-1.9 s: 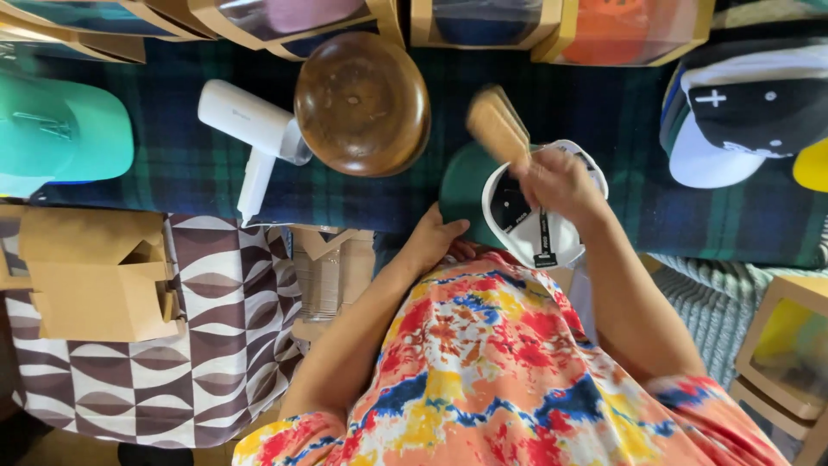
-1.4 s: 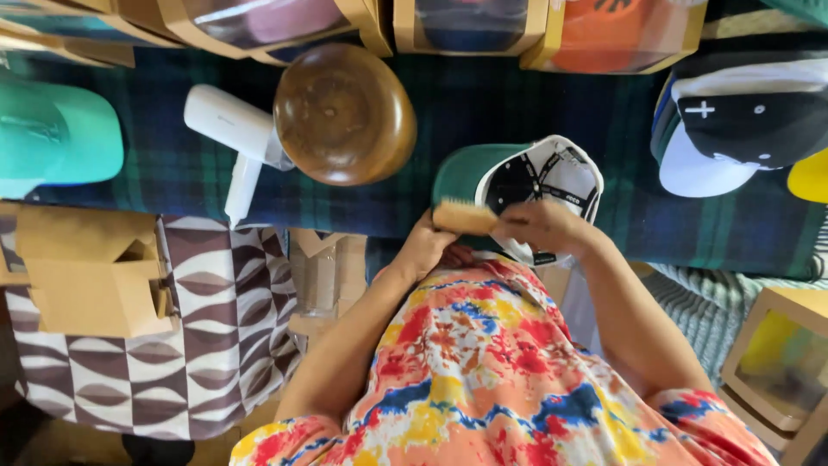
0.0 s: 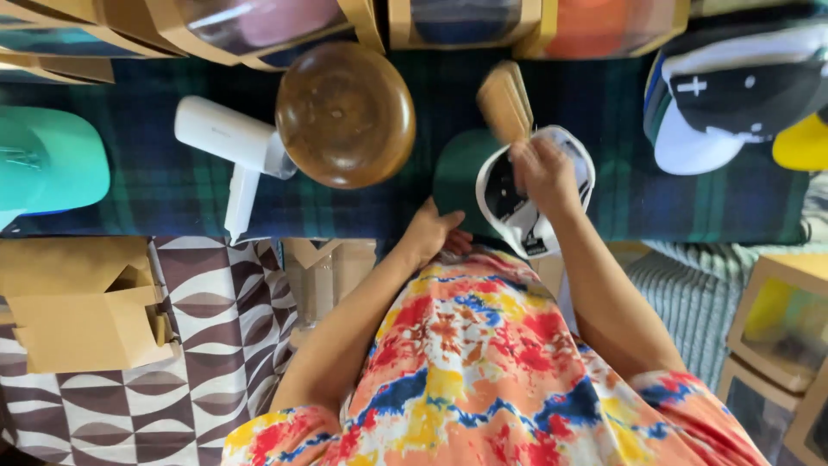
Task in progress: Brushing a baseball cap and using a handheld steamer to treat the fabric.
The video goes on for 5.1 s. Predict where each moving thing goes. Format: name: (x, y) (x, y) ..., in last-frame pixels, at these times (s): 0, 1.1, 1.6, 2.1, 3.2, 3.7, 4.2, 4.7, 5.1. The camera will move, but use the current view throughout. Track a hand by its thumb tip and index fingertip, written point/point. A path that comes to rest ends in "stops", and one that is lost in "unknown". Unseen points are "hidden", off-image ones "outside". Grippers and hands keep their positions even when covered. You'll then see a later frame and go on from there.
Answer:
white baseball cap with green brim: (511, 192) (521, 193) (528, 191) (509, 123) (507, 141) (508, 140) (502, 141) (497, 140) (513, 161)
wooden hand brush: (511, 116) (552, 112) (499, 190) (550, 188) (550, 196) (584, 180) (509, 222) (518, 213) (519, 181)
left hand: (464, 215)/(458, 201) (478, 221)/(473, 209) (457, 198)/(439, 137) (476, 198)/(470, 180) (457, 202)/(445, 209) (460, 202)/(451, 213) (452, 198)/(440, 208) (455, 201)/(448, 211) (472, 218)/(457, 227)
right hand: (512, 150)/(516, 168) (548, 144)/(549, 160) (513, 207)/(522, 208) (560, 212)/(559, 223) (554, 211)/(571, 219) (584, 202)/(598, 213) (520, 238)/(538, 242) (528, 230)/(544, 238) (534, 213)/(538, 187)

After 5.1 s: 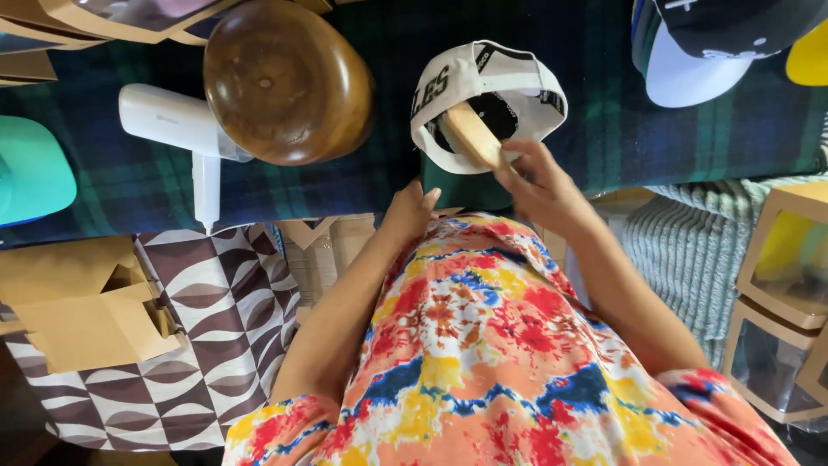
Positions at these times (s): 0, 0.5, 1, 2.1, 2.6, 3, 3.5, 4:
white baseball cap with green brim: (484, 119) (470, 113) (480, 107) (478, 110) (478, 130) (474, 128) stops
wooden hand brush: (481, 141) (445, 157) (476, 142) (503, 116) (528, 119) (505, 140) (503, 125) (512, 132)
left hand: (445, 187)/(433, 197) (433, 184)/(428, 183) (434, 183)/(426, 186) (408, 153)/(383, 125) (417, 178)/(415, 169) (411, 176)/(408, 170) (406, 174)/(399, 169) (413, 131)/(406, 110)
right hand: (501, 175)/(504, 146) (460, 179)/(461, 166) (491, 175)/(493, 156) (510, 147)/(524, 145) (536, 147)/(548, 146) (514, 169)/(526, 171) (519, 155)/(526, 151) (520, 159)/(535, 160)

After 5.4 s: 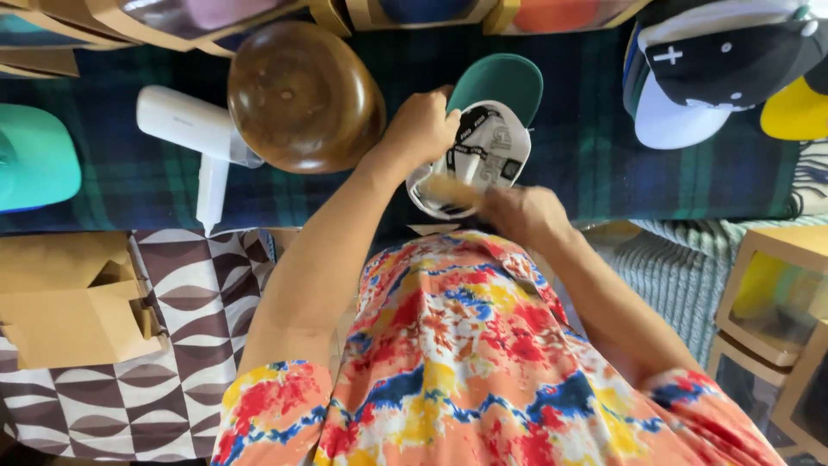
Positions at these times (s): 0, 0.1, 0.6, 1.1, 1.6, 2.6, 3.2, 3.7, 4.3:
white baseball cap with green brim: (481, 137) (483, 139) (503, 137) (495, 149) (492, 154) (479, 158) (350, 123) (317, 105) (409, 148)
wooden hand brush: (461, 194) (477, 154) (486, 204) (502, 152) (470, 218) (559, 146) (520, 156) stops
left hand: (455, 110)/(454, 113) (462, 112)/(463, 113) (492, 106)/(503, 94) (487, 118)/(494, 96) (481, 121)/(486, 98) (441, 224)/(456, 189) (314, 252)/(320, 220) (238, 118)/(222, 90) (316, 132)/(329, 112)
right hand: (485, 208)/(503, 207) (491, 179)/(491, 170) (514, 215)/(518, 215) (507, 170)/(513, 155) (496, 228)/(505, 227) (557, 170)/(586, 160) (403, 34)/(393, 24) (348, 24)/(345, 24) (451, 58)/(452, 65)

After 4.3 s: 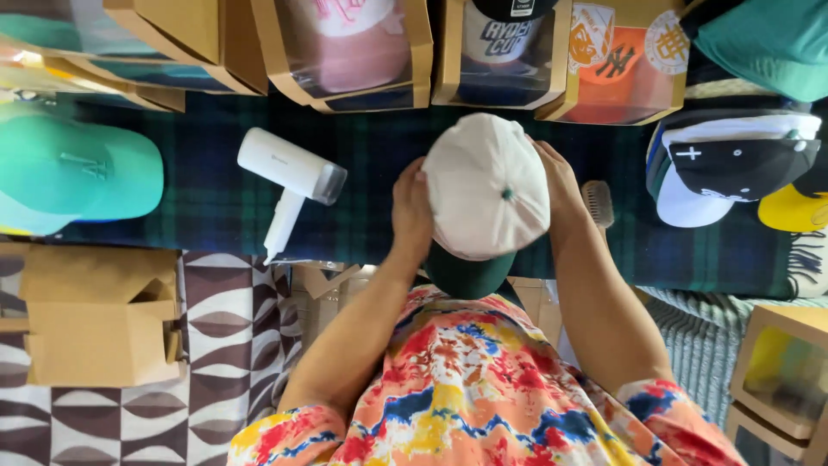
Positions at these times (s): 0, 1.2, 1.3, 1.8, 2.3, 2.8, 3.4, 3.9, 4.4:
white baseball cap with green brim: (483, 201) (475, 204) (473, 203) (476, 205) (478, 199) (486, 195) (477, 219) (481, 220) (477, 213)
white handheld steamer: (290, 175) (290, 175) (290, 175) (290, 175) (290, 169) (410, 139) (567, 129) (594, 123) (493, 130)
left hand: (414, 179)/(421, 164) (453, 130)/(451, 138) (443, 131)/(452, 138) (447, 129)/(445, 133) (300, 212)/(278, 187) (382, 173)/(363, 199) (506, 170)/(496, 143) (527, 138)/(526, 140) (464, 175)/(423, 158)
right hand: (525, 134)/(520, 139) (492, 128)/(493, 132) (503, 124)/(489, 134) (499, 126)/(488, 138) (543, 180)/(538, 184) (492, 233)/(500, 208) stops

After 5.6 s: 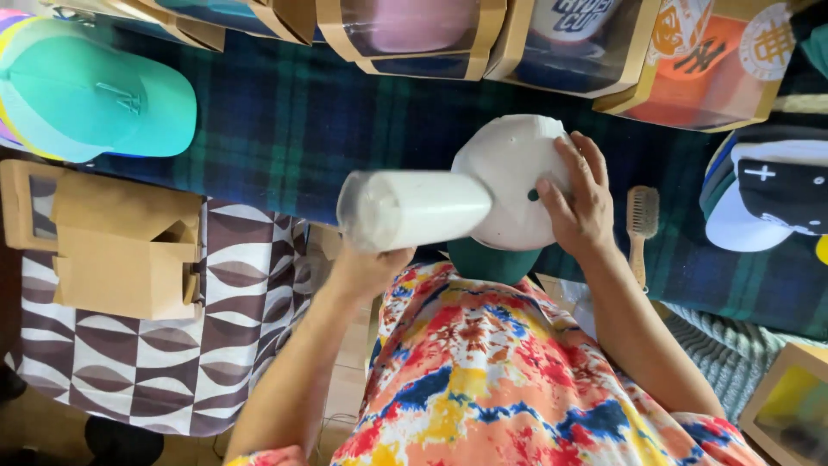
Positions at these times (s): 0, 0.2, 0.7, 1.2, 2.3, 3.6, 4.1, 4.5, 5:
white baseball cap with green brim: (515, 194) (509, 191) (506, 186) (509, 177) (520, 211) (521, 189) (527, 182) (532, 187) (533, 191)
white handheld steamer: (411, 211) (405, 168) (407, 148) (409, 145) (550, 138) (429, 128) (658, 197) (641, 215) (642, 198)
left hand: (410, 214)/(406, 220) (406, 196)/(403, 185) (405, 180)/(400, 182) (399, 179)/(393, 172) (502, 172)/(473, 147) (432, 175)/(400, 179) (593, 293)/(605, 242) (501, 168)/(491, 131) (512, 159)/(510, 126)
right hand: (542, 182)/(562, 139) (543, 181)/(558, 140) (551, 175)/(560, 137) (554, 175)/(551, 158) (588, 184)/(588, 180) (602, 177)/(598, 179) (580, 289)/(587, 260) (638, 266)/(636, 258) (644, 248)/(669, 231)

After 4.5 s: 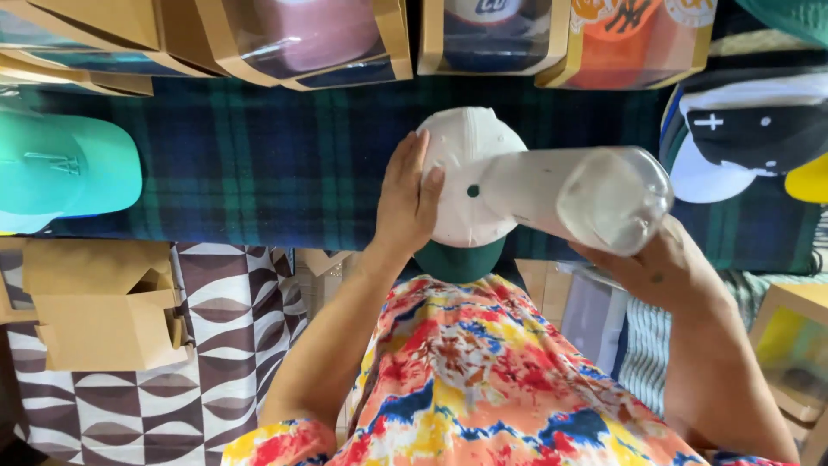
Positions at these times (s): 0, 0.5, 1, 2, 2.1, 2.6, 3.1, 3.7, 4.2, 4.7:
white baseball cap with green brim: (466, 189) (468, 192) (481, 183) (475, 191) (472, 193) (463, 192) (463, 190) (466, 183) stops
white handheld steamer: (580, 197) (577, 180) (581, 85) (602, 215) (608, 232) (584, 216) (553, 235) (452, 289) (487, 310) (468, 296)
left hand: (435, 173)/(423, 135) (444, 162)/(441, 127) (452, 127)/(459, 109) (448, 114)/(460, 109) (447, 115)/(460, 108) (446, 112)/(458, 104) (445, 112)/(458, 102) (447, 115)/(457, 102) (447, 116)/(459, 104) (445, 112)/(459, 109)
right hand: (591, 246)/(582, 241) (589, 229)/(614, 206) (623, 152)/(607, 112) (612, 236)/(592, 244) (612, 260)/(596, 256) (564, 267)/(596, 242) (541, 286)/(583, 263) (477, 324)/(486, 292) (513, 345)/(518, 309) (498, 329)/(494, 288)

